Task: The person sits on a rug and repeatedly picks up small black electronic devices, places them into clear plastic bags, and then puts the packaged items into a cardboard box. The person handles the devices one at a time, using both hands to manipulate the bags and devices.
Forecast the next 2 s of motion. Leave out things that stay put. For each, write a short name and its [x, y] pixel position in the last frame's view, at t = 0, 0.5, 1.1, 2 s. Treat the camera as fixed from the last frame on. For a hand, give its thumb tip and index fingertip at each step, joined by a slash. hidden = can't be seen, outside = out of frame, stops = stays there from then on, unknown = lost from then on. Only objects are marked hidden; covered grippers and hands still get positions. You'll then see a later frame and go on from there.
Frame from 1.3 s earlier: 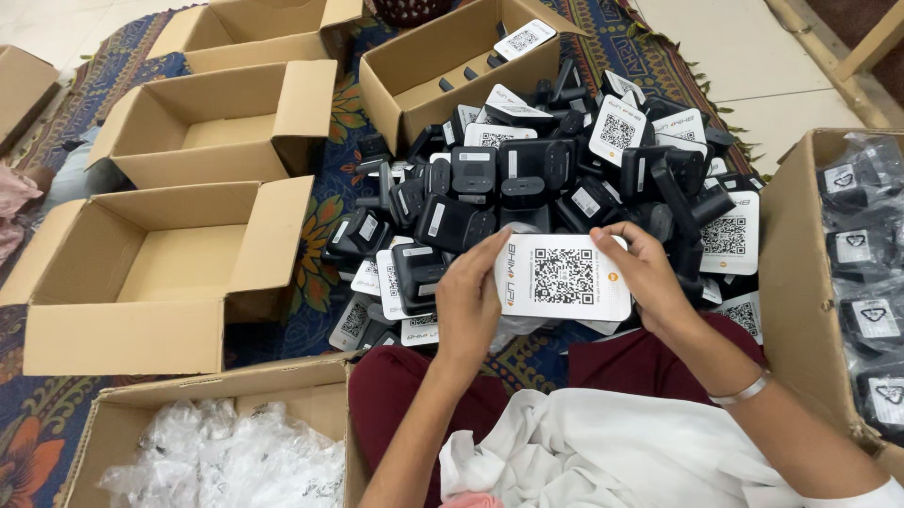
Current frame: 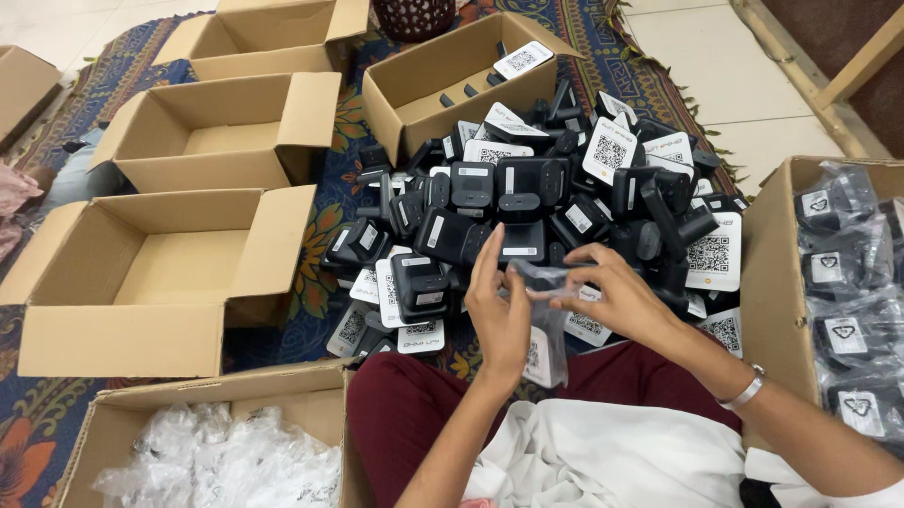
black device with white QR code plate: [540, 350] [557, 244] [536, 224] [527, 238]
clear plastic bag: [541, 319] [559, 228] [541, 206] [526, 226]
left hand: [512, 268]/[502, 223] [526, 180]/[511, 148] [521, 184]/[519, 188] [510, 207]/[507, 199]
right hand: [559, 308]/[574, 290] [600, 195]/[598, 209] [579, 169]/[571, 179] [536, 243]/[534, 199]

